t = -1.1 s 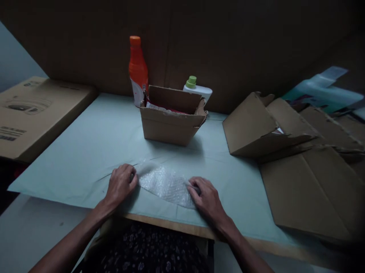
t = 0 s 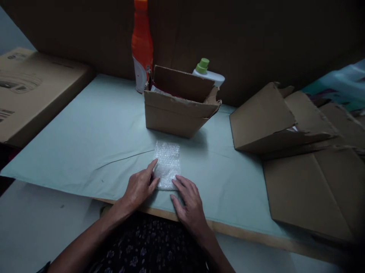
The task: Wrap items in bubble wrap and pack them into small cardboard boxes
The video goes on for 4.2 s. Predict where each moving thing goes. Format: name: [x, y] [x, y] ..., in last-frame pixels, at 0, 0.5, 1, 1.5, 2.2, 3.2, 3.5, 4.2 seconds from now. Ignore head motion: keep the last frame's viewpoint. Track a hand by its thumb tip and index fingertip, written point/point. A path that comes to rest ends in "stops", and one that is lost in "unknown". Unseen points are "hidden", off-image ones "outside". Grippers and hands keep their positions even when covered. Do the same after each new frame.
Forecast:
small cardboard box with red and white pouch: [178, 108] [178, 108] [178, 108] [178, 108] [178, 108] [178, 108] [182, 109] [168, 140]
bubble wrap strip: [167, 165] [164, 171] [163, 174] [159, 171] [210, 148] hidden hidden [174, 145]
left hand: [155, 177]/[157, 160] [156, 180]/[161, 168] [156, 177]/[158, 166] [153, 172]/[149, 154] [169, 110]/[175, 97] [154, 104]/[149, 78] [160, 116]/[153, 102] [144, 169]/[141, 160]
right hand: [175, 194]/[172, 182] [175, 186]/[172, 177] [171, 182]/[167, 175] [163, 176]/[163, 172] [217, 152]/[215, 150] [224, 77]/[225, 82] [198, 125]/[203, 116] [191, 154]/[196, 136]

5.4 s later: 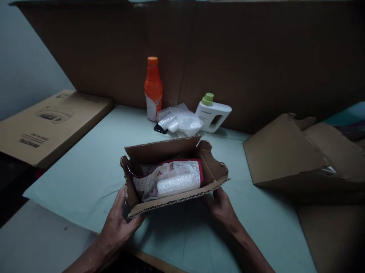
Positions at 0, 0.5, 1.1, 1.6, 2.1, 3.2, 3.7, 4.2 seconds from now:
small cardboard box with red and white pouch: [171, 178] [179, 178] [96, 138] [70, 100] [78, 93] stops
small cardboard box with white carton: [282, 154] [282, 154] [282, 154] [282, 154] [282, 154] [246, 187] [219, 177] [219, 160]
right hand: [196, 190]/[198, 175] [193, 191]/[197, 182] [126, 141]/[130, 126] [110, 146]/[108, 135] [128, 165]/[124, 158] [304, 225]/[292, 215] unknown

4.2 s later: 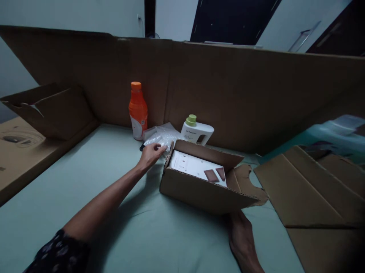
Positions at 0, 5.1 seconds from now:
small cardboard box with white carton: [206, 182] [206, 192]
left hand: [166, 148]/[164, 152] [91, 215]/[97, 212]
right hand: [228, 205]/[223, 198] [230, 227]/[226, 216]

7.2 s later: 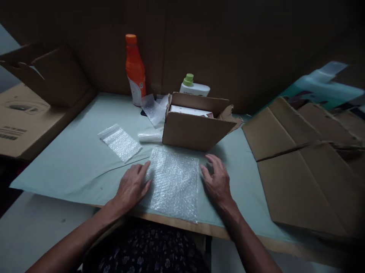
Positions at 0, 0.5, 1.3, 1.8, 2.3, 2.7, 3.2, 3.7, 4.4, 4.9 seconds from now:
wide bubble wrap sheet: [173, 184] [165, 184] stops
long bubble wrap strip: [151, 137] [151, 137] [151, 137] [147, 123] [164, 170] [157, 176] [159, 174] [155, 179] [153, 171] [112, 146]
left hand: [149, 178]/[151, 161] [164, 187]/[165, 169] [136, 128]/[140, 129] [141, 130]/[143, 126] [152, 165]/[155, 160] [157, 171]/[153, 157] [147, 176]/[148, 159] [130, 178]/[127, 161] [105, 158]/[106, 153] [78, 114]/[81, 111]
right hand: [199, 164]/[200, 155] [195, 179]/[193, 168] [180, 177]/[176, 172] [180, 176]/[176, 172] [169, 165]/[170, 167] [162, 176]/[158, 167] [165, 180]/[167, 165] [190, 160]/[187, 157] [201, 176]/[201, 168] [141, 167]/[133, 166]

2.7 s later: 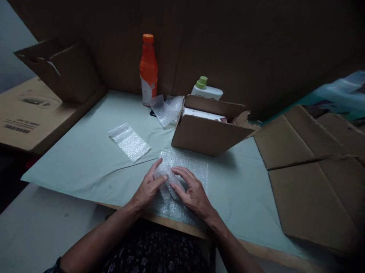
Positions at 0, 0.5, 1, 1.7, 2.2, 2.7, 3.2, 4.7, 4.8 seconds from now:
long bubble wrap strip: [169, 180] [171, 178] [165, 183] [164, 175] [126, 147] [128, 140] [122, 137] [125, 144] [125, 148]
left hand: [169, 175]/[163, 159] [158, 179]/[158, 161] [141, 180]/[137, 162] [117, 159]/[117, 152] [91, 112]/[94, 109] [112, 112]/[112, 101] [118, 147]/[124, 136] [118, 182]/[124, 158] [119, 175]/[125, 167]
right hand: [173, 181]/[169, 171] [176, 185]/[178, 169] [200, 165]/[198, 162] [213, 183]/[213, 174] [153, 170]/[144, 168] [147, 153]/[147, 143] [142, 148]/[141, 146] [126, 172]/[118, 169] [130, 172]/[123, 165]

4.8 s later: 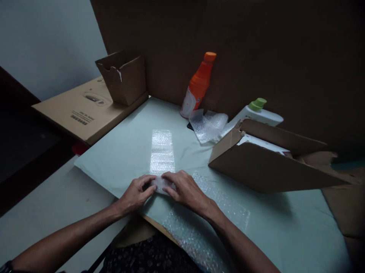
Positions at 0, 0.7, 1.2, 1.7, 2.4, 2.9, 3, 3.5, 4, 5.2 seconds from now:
long bubble wrap strip: [163, 159] [161, 158] [163, 162] [165, 159] [168, 142] [190, 169] [203, 181] [293, 195] [310, 161] [307, 163]
left hand: [154, 187]/[160, 180] [153, 192]/[158, 178] [156, 183]/[159, 173] [159, 166]/[159, 158] [157, 144]/[153, 137] [187, 179]/[185, 166] [194, 190]/[195, 177] [237, 201]/[232, 184] [206, 177]/[210, 174] [237, 164]/[233, 141]
right hand: [165, 187]/[159, 178] [164, 188]/[158, 184] [168, 189]/[164, 181] [170, 177]/[167, 169] [173, 147]/[172, 140] [197, 181]/[193, 167] [207, 192]/[206, 161] [324, 198]/[301, 183] [315, 163]/[317, 162] [295, 184]/[294, 176]

